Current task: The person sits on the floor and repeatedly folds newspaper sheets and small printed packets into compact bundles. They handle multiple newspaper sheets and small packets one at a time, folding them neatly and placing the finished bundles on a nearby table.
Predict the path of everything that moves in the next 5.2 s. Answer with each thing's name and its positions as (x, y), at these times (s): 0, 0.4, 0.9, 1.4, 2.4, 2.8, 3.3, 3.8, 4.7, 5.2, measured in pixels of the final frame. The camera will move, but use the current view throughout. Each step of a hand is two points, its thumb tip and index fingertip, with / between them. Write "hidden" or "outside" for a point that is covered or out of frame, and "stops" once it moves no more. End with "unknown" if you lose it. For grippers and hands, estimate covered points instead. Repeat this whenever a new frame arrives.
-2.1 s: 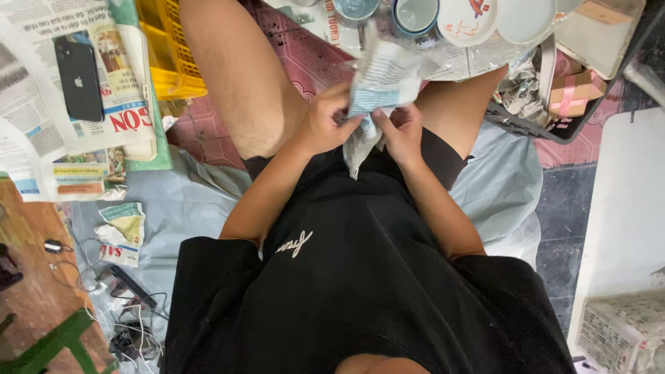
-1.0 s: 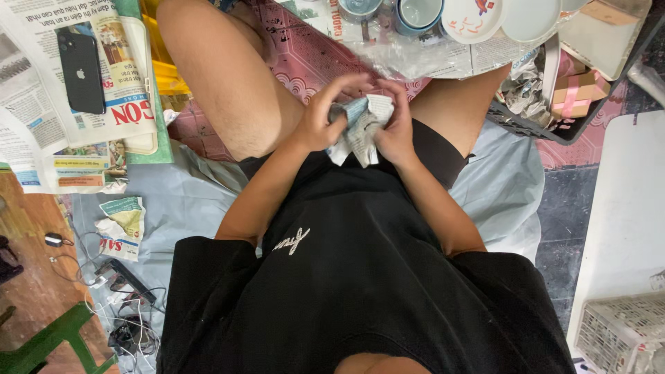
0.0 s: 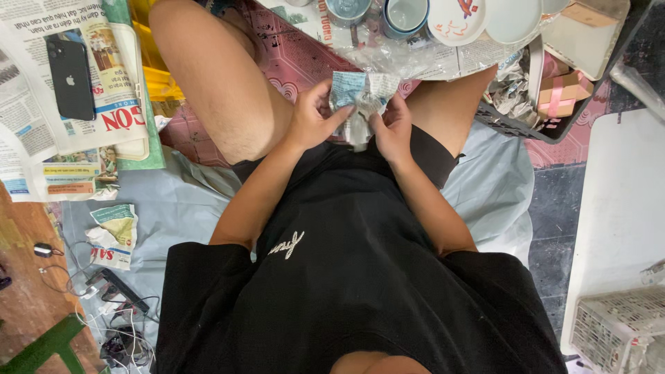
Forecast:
blue-and-white printed newspaper piece: (362, 101) (355, 121) (359, 111) (357, 105) (359, 96) (363, 89) (363, 94) (359, 100) (360, 100) (364, 95)
left hand: (351, 108)/(350, 88) (349, 116)/(349, 109) (340, 115)/(354, 98) (350, 109)/(351, 91) (354, 99)/(349, 84) (356, 98)/(351, 79) (353, 100)/(354, 82) (337, 97)/(356, 100) (354, 98)/(353, 90) (353, 105)/(354, 89)
right hand: (370, 112)/(374, 89) (390, 125)/(365, 103) (365, 112)/(370, 92) (370, 108)/(370, 99) (365, 109)/(368, 84) (367, 100)/(365, 87) (369, 100)/(367, 86) (381, 98)/(366, 88) (369, 98)/(367, 91) (369, 97)/(365, 92)

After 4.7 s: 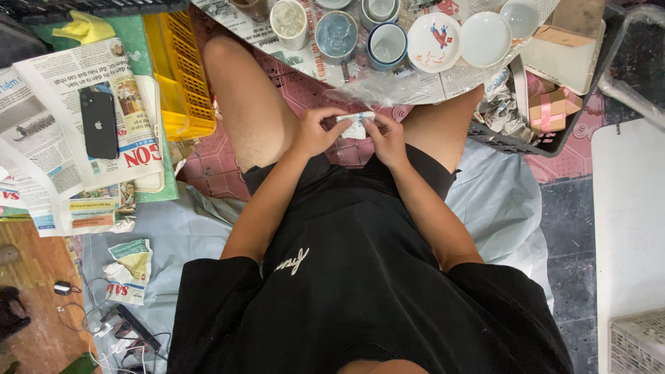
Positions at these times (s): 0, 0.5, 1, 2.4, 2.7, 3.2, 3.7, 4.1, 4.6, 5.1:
blue-and-white printed newspaper piece: (355, 125) (359, 120) (352, 125) (254, 52) outside hidden hidden hidden hidden hidden
newspaper wrapping sheet with yellowish stain: hidden hidden hidden hidden hidden hidden hidden outside outside (459, 130)
left hand: (349, 122)/(348, 116) (349, 129)/(348, 115) (340, 127)/(349, 123) (231, 56)/(226, 45) outside outside outside outside outside (413, 150)/(418, 137)
right hand: (364, 123)/(362, 117) (364, 121)/(361, 118) (357, 133)/(355, 115) (356, 143)/(346, 120) (328, 106)/(311, 98) (307, 96)/(297, 93) outside (638, 64)/outside (566, 122)/(589, 107) (456, 157)/(463, 100)

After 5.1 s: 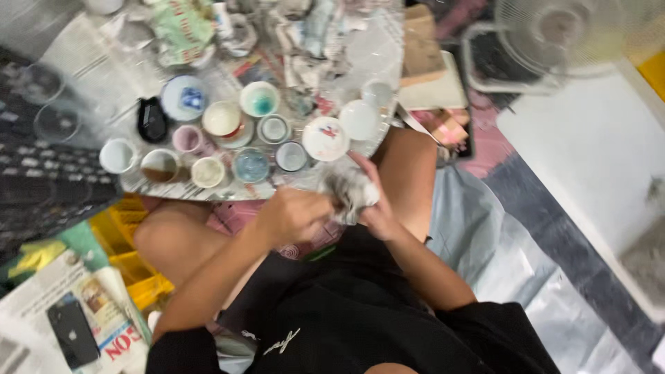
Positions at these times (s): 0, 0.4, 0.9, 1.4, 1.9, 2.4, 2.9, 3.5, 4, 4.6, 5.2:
newspaper wrapping sheet with yellowish stain: (350, 191) (362, 245) (351, 217) (322, 140) (321, 113) (306, 122) (313, 108) (371, 75) (373, 75) (357, 75) (310, 88)
white ceramic cup with blue pattern: hidden hidden hidden hidden hidden hidden (295, 121) (239, 49) (265, 80) (264, 80) (259, 81)
left hand: (328, 216)/(325, 207) (345, 259)/(353, 240) (328, 219)/(331, 203) (230, 146)/(226, 131) (291, 154)/(298, 129) (280, 148)/(287, 132) (299, 151)/(290, 138) (248, 81)/(234, 78) (264, 93)/(261, 94) (268, 95)/(262, 91) (274, 84)/(273, 82)
right hand: (362, 209)/(354, 156) (370, 253)/(349, 211) (358, 225)/(347, 185) (361, 124)/(329, 118) (363, 109)/(325, 107) (349, 116)/(321, 117) (348, 113)/(324, 116) (394, 84)/(385, 77) (401, 81)/(397, 75) (387, 81)/(381, 72) (346, 87)/(373, 61)

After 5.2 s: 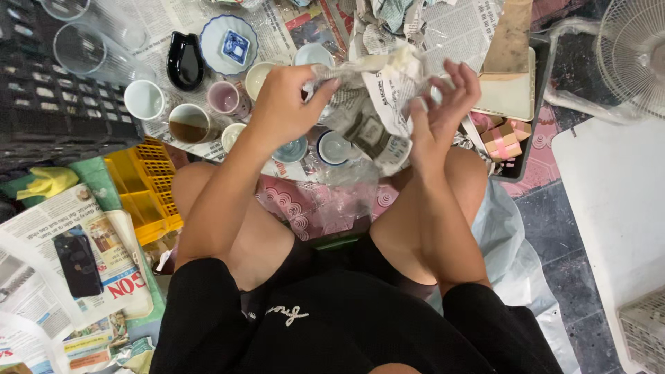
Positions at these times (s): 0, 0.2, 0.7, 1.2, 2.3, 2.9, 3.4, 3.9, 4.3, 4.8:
newspaper wrapping sheet with yellowish stain: (379, 102) (377, 148) (335, 183) (309, 227) (310, 221) (316, 205) (327, 205) (322, 203) (324, 187) (320, 190)
left hand: (338, 88)/(336, 83) (342, 137)/(348, 125) (321, 211)/(318, 202) (247, 201)/(256, 189) (285, 193)/(280, 173) (287, 189)/(286, 181) (291, 196)/(289, 183) (282, 188)/(280, 188) (264, 179)/(282, 161) (287, 184)/(280, 169)
right hand: (415, 101)/(452, 74) (383, 150)/(434, 99) (346, 195)/(346, 178) (347, 215)/(353, 209) (339, 180)/(331, 175) (355, 166)/(355, 158) (373, 163)/(361, 155) (376, 177)/(366, 185) (383, 170)/(365, 174) (351, 176)/(363, 149)

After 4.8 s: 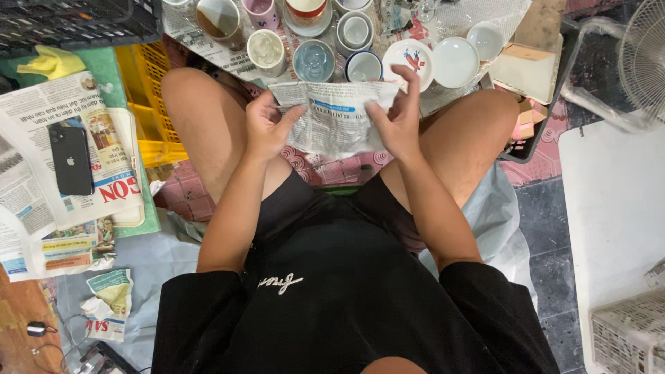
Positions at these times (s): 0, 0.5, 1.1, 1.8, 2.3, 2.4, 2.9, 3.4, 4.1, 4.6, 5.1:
newspaper wrapping sheet with yellowish stain: (335, 117) (331, 129) (342, 149) (341, 151) (347, 122) (340, 119) (336, 112) (327, 134) (328, 117) (329, 122) (331, 127)
left hand: (302, 108)/(297, 91) (312, 117)/(300, 87) (329, 125)/(325, 119) (336, 137)/(324, 130) (329, 119)/(327, 109) (324, 112)/(322, 102) (319, 108)/(318, 103) (319, 113)/(320, 107) (315, 110)/(312, 104) (303, 117)/(305, 98) (287, 114)/(298, 113)
right hand: (369, 104)/(387, 76) (360, 118)/(362, 106) (371, 102)/(367, 97) (365, 111)/(363, 104) (362, 127)/(410, 68) (358, 132)/(391, 73) (372, 90)/(366, 96) (348, 106)/(348, 103) (344, 112)/(344, 103) (356, 111)/(351, 97) (370, 105)/(364, 101)

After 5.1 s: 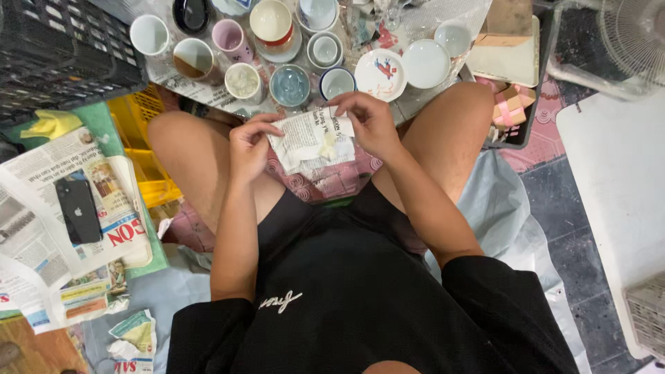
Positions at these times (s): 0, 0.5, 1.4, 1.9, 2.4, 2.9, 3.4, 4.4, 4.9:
newspaper wrapping sheet with yellowish stain: (312, 140) (305, 134) (312, 134) (312, 154) (312, 156) (301, 123) (301, 122) (311, 131) (311, 129)
left hand: (270, 135)/(279, 132) (270, 128)/(273, 112) (298, 142)/(290, 122) (303, 144)/(301, 131) (309, 152)/(307, 139) (291, 130)/(288, 128) (291, 129)/(291, 125) (281, 142)/(297, 136) (292, 128)/(291, 120)
right hand: (346, 114)/(338, 111) (349, 114)/(340, 115) (338, 108)/(338, 105) (315, 139)/(311, 121) (319, 134)/(323, 127) (318, 150)/(325, 95) (317, 123)/(316, 114) (328, 118)/(324, 97) (319, 117)/(317, 102)

